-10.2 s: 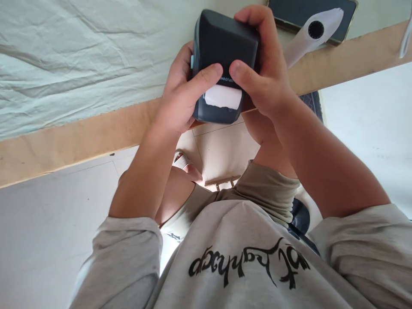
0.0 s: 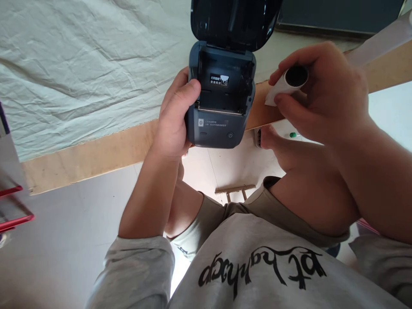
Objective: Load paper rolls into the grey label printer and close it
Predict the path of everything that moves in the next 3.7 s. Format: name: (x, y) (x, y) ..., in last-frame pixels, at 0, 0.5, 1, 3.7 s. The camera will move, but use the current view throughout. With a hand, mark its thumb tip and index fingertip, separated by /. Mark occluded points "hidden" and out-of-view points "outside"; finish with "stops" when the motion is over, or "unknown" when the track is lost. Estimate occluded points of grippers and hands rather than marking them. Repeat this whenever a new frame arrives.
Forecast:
grey label printer: hidden (222, 97) (219, 93) (215, 86)
thin white paper roll with wide black core: (288, 84) (287, 84) (265, 58) (214, 114)
right hand: (281, 101)/(278, 73) (281, 102)/(272, 70) (267, 82)/(265, 45) (240, 85)/(232, 35)

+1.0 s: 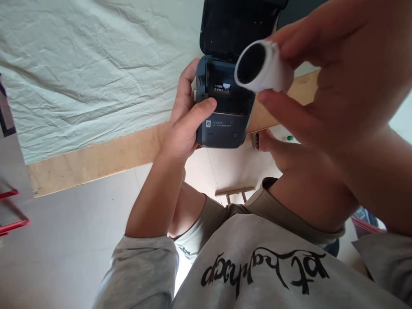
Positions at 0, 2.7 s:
thin white paper roll with wide black core: (263, 67) (214, 118)
left hand: (212, 94)/(212, 66) (188, 75)/(213, 86)
right hand: (267, 94)/(265, 63) (243, 94)/(235, 52)

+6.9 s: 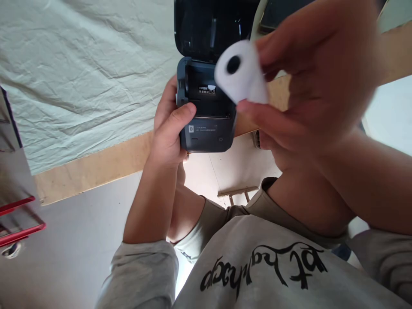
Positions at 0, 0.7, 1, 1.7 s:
thick white paper roll: hidden (204, 107) (210, 110) (207, 132)
left hand: (196, 94)/(199, 78) (194, 121)/(184, 65) (202, 125)/(186, 64) (193, 95)/(201, 91)

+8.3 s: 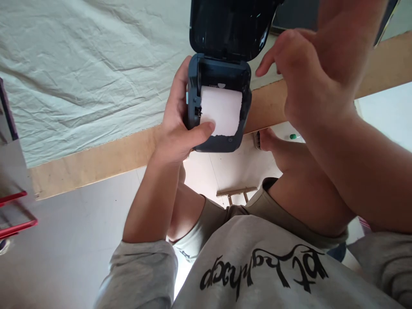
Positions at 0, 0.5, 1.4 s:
thin white paper roll with wide black core: (221, 113) (222, 131) (221, 135)

